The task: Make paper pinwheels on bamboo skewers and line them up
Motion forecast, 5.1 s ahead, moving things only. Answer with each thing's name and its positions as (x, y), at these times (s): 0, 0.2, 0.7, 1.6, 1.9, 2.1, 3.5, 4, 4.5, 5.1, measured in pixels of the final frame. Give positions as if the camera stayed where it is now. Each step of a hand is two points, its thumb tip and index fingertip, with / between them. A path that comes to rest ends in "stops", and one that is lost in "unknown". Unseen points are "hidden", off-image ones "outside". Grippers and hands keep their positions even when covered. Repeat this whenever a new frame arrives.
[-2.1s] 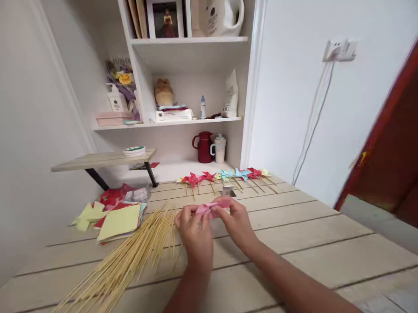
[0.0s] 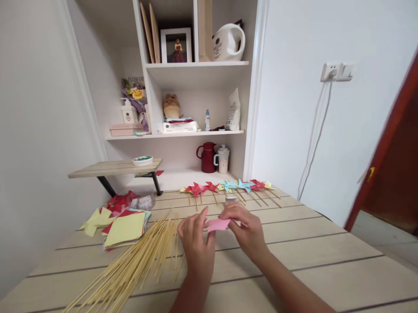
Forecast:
pink paper pinwheel: (218, 224) (225, 214) (226, 212) (226, 216) (224, 216) (224, 216) (225, 215) (241, 201) (245, 194) (239, 195)
bamboo skewer: hidden hidden hidden hidden hidden hidden (174, 229) (210, 227) (208, 232) (226, 227)
left hand: (209, 224)/(210, 210) (212, 223)/(205, 205) (171, 229)/(172, 227) (162, 249)/(165, 255) (164, 251)/(163, 257) (168, 249)/(167, 254) (167, 236)/(170, 242) (213, 219)/(209, 224) (213, 227)/(212, 231) (229, 235)/(232, 236)
right hand: (226, 217)/(223, 220) (234, 209)/(233, 212) (233, 209)/(232, 210) (231, 211)/(231, 211) (230, 211)/(231, 212) (230, 212)/(231, 212) (230, 210)/(232, 209) (244, 200)/(246, 200) (245, 196)/(246, 198) (237, 198)/(241, 201)

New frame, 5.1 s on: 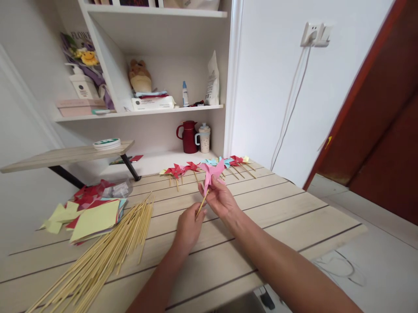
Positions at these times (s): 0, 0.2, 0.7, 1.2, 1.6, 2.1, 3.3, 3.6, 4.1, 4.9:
pink paper pinwheel: (213, 172) (209, 174) (202, 201) (205, 209) (206, 211) (205, 214) (205, 218) stops
bamboo skewer: (202, 204) (196, 197) (173, 196) (177, 197) (173, 204) (170, 210) (170, 209) (169, 203) (168, 201) (171, 201)
left hand: (205, 211)/(208, 211) (198, 204)/(204, 204) (177, 197)/(180, 206) (178, 199)/(184, 199) (175, 197)/(176, 204) (169, 196)/(175, 202) (170, 198)/(169, 204) (172, 198)/(168, 204) (172, 197)/(167, 204) (174, 200)/(174, 207)
right hand: (211, 176)/(215, 178) (210, 176)/(212, 177) (207, 192)/(209, 193) (206, 200)/(207, 203) (205, 203)/(207, 205) (205, 205)/(206, 208) (204, 208)/(205, 212) stops

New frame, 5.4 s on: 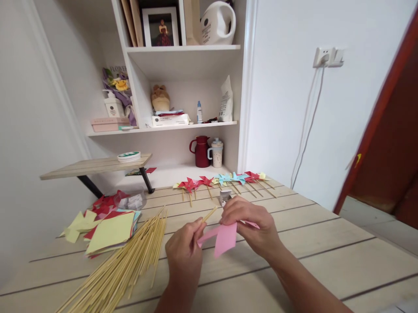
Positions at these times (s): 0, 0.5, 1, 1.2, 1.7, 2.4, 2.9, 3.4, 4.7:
pink paper pinwheel: (225, 236) (223, 235) (223, 233) (223, 233) (222, 234) (222, 233) (224, 224) (223, 233) (226, 219)
bamboo skewer: (204, 220) (210, 223) (212, 223) (212, 223) (211, 224) (211, 224) (211, 227) (211, 232) (210, 219)
left hand: (201, 229)/(204, 225) (206, 232)/(209, 226) (206, 231)/(210, 226) (204, 232)/(211, 227) (205, 232)/(211, 227) (206, 232)/(211, 226) (206, 233)/(210, 232) (207, 240)/(210, 236) (201, 225)/(209, 222)
right hand: (226, 223)/(223, 225) (226, 223)/(224, 224) (226, 221)/(223, 223) (226, 221)/(223, 223) (226, 222)/(223, 224) (226, 221)/(223, 224) (226, 220)/(230, 214) (229, 226)/(224, 224) (235, 209)/(226, 206)

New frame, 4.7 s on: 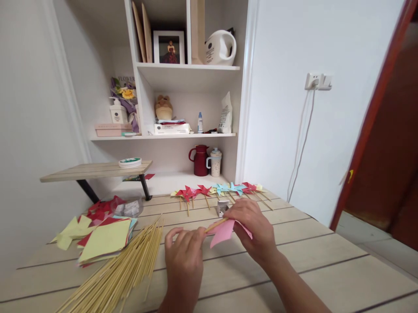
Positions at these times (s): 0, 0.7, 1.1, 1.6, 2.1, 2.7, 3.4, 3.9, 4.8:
pink paper pinwheel: (224, 230) (197, 206) (188, 207) (186, 206) (184, 207) (183, 207) (184, 202) (183, 204) (178, 198)
bamboo skewer: (209, 229) (194, 236) (191, 241) (192, 239) (192, 238) (193, 237) (194, 229) (192, 232) (191, 223)
left hand: (200, 235)/(207, 232) (198, 225)/(204, 236) (195, 227)/(197, 230) (195, 226)/(198, 229) (194, 225)/(198, 229) (195, 226)/(197, 228) (194, 226)/(197, 229) (196, 227)/(196, 231) (191, 222)/(194, 223)
right hand: (234, 220)/(225, 216) (241, 200)/(244, 188) (211, 221)/(216, 230) (192, 245)/(192, 245) (192, 250)/(195, 253) (194, 248)/(197, 249) (194, 240)/(196, 246) (197, 233)/(196, 244) (194, 237)/(200, 242)

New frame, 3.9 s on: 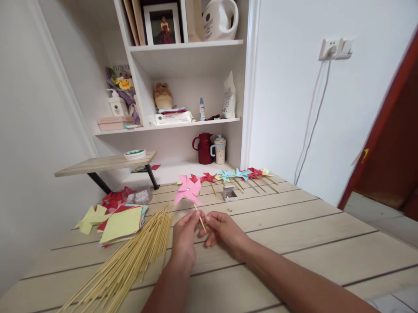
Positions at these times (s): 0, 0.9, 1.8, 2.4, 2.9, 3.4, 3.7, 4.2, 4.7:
pink paper pinwheel: (188, 190) (184, 186) (202, 158) (204, 174) (206, 176) stops
bamboo skewer: (199, 215) (198, 208) (209, 173) (210, 186) (211, 187) stops
left hand: (202, 211)/(203, 214) (198, 206)/(201, 208) (215, 222)/(220, 228) (214, 223)/(220, 229) (213, 223)/(220, 228) (213, 223)/(220, 228) (213, 222)/(219, 227) (192, 211)/(199, 211) (190, 209)/(197, 206)
right hand: (204, 216)/(203, 226) (201, 219)/(207, 224) (209, 177)/(211, 177) (209, 189)/(213, 189) unknown

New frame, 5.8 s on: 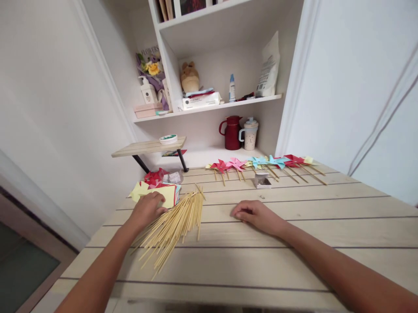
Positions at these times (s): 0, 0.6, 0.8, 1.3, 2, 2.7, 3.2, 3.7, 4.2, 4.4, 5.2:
yellow paper square with diagonal slits: (163, 197) (164, 198) (163, 198) (147, 192) (238, 192) (247, 190) (247, 190) (249, 188) stops
left hand: (165, 209)/(166, 204) (169, 205)/(170, 197) (169, 200)/(169, 199) (155, 187)/(158, 187) (226, 189)/(226, 187) (226, 185)/(239, 188) (245, 198)/(246, 202) (243, 194)/(244, 203) (242, 192)/(243, 203) stops
right hand: (238, 215)/(234, 219) (239, 216)/(235, 220) (237, 216)/(234, 220) (237, 215)/(234, 218) (260, 184)/(249, 179) (255, 186)/(255, 191) (258, 185)/(255, 178) (258, 186)/(258, 176) (258, 187)/(258, 177) (259, 186)/(259, 177) (263, 183)/(263, 172)

